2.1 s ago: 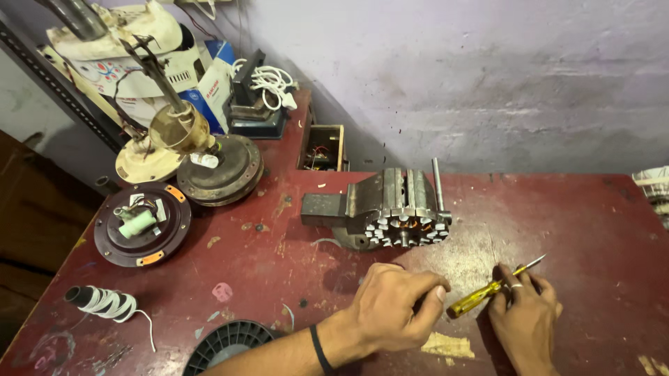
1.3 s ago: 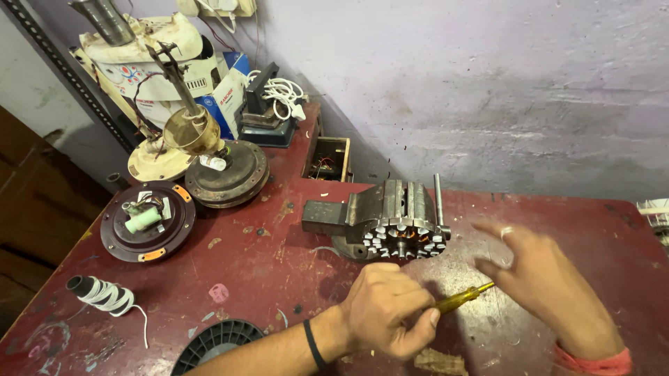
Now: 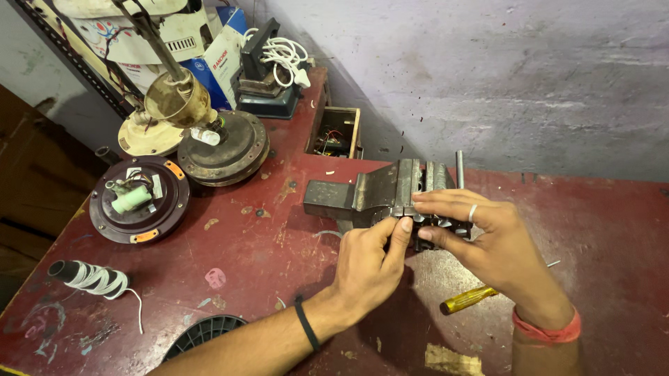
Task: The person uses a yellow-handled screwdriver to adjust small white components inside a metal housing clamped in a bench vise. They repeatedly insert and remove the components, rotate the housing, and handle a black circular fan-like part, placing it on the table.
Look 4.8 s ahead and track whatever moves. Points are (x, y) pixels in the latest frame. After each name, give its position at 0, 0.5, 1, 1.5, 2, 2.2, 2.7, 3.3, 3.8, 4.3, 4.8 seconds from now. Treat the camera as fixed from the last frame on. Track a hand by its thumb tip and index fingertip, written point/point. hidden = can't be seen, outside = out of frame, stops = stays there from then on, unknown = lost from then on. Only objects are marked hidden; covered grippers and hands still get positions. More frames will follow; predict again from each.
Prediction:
left hand: (410, 221)/(398, 244) (412, 222)/(402, 243) (408, 222)/(401, 241) (406, 238)/(405, 255) (407, 253)/(408, 268) (411, 260)/(408, 275) (421, 280)/(408, 294) (422, 288)/(409, 298) (423, 288)/(409, 298) (427, 320)/(431, 321) (408, 220)/(412, 247)
right hand: (423, 234)/(418, 203) (422, 227)/(414, 199) (418, 231)/(413, 194) (416, 236)/(411, 203) (419, 237)/(413, 206) (418, 237)/(414, 206) (418, 238)/(414, 206) (421, 235)/(419, 208) (428, 230)/(421, 210) (426, 244)/(423, 227) (434, 231)/(435, 213)

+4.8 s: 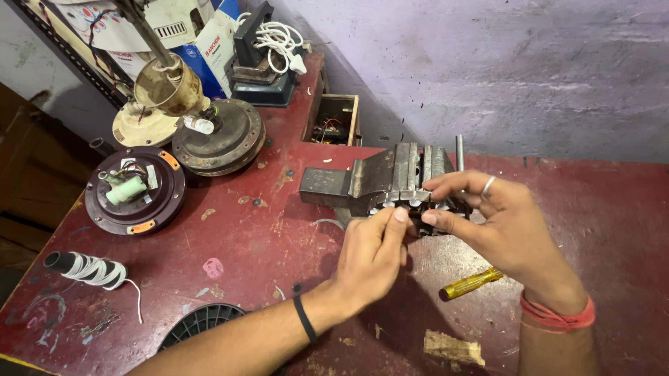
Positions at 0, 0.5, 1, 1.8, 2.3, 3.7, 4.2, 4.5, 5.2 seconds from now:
left hand: (404, 209)/(409, 236) (403, 207)/(404, 241) (403, 211)/(409, 238) (421, 250)/(403, 269) (434, 282)/(407, 291) (393, 260)/(412, 271) (408, 324)/(415, 338) (390, 346)/(402, 351) (407, 342)/(401, 324)
right hand: (431, 219)/(431, 201) (420, 227)/(416, 186) (418, 219)/(412, 180) (416, 223)/(409, 192) (420, 218)/(425, 171) (418, 286)/(412, 279) (434, 286)/(423, 282) (413, 265)/(406, 257) (511, 288)/(499, 265)

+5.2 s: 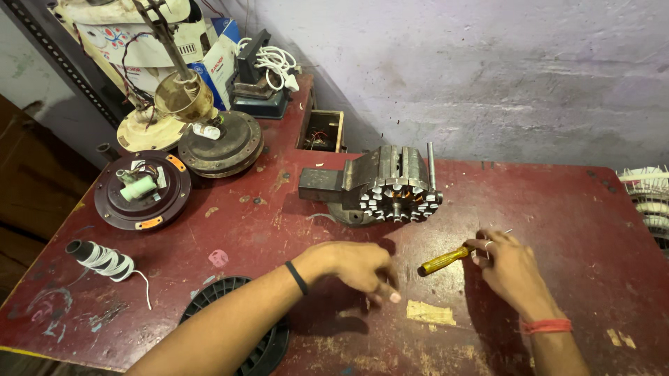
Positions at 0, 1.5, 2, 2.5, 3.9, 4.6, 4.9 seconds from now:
yellow-handled screwdriver: (462, 252) (424, 161) (409, 144) (407, 151) hidden (452, 251) (452, 251)
left hand: (400, 297)/(393, 288) (400, 224)/(399, 231) (401, 225)/(400, 230) (399, 224)/(399, 230) (413, 257)/(394, 265) (376, 180)/(379, 216) (387, 187)/(382, 223)
right hand: (479, 258)/(469, 241) (403, 168)/(421, 159) (393, 153)/(406, 157) (392, 161)/(408, 167) (396, 211)/(392, 195) (405, 197)/(405, 181) (399, 197)/(394, 167)

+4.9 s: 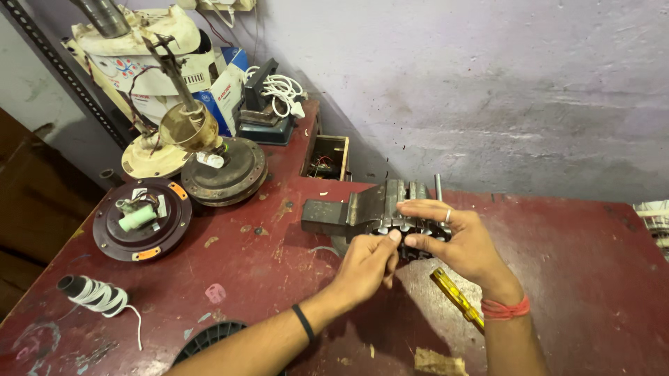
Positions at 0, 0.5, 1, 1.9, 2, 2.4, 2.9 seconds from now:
left hand: (395, 231)/(389, 270) (397, 235)/(386, 272) (402, 238)/(387, 276) (434, 307)/(392, 322) (435, 318)/(394, 332) outside (396, 280)/(412, 278)
right hand: (408, 242)/(402, 211) (404, 244)/(395, 206) (409, 244)/(398, 210) (409, 249)/(401, 212) (415, 248)/(409, 210) (414, 275)/(417, 262) outside

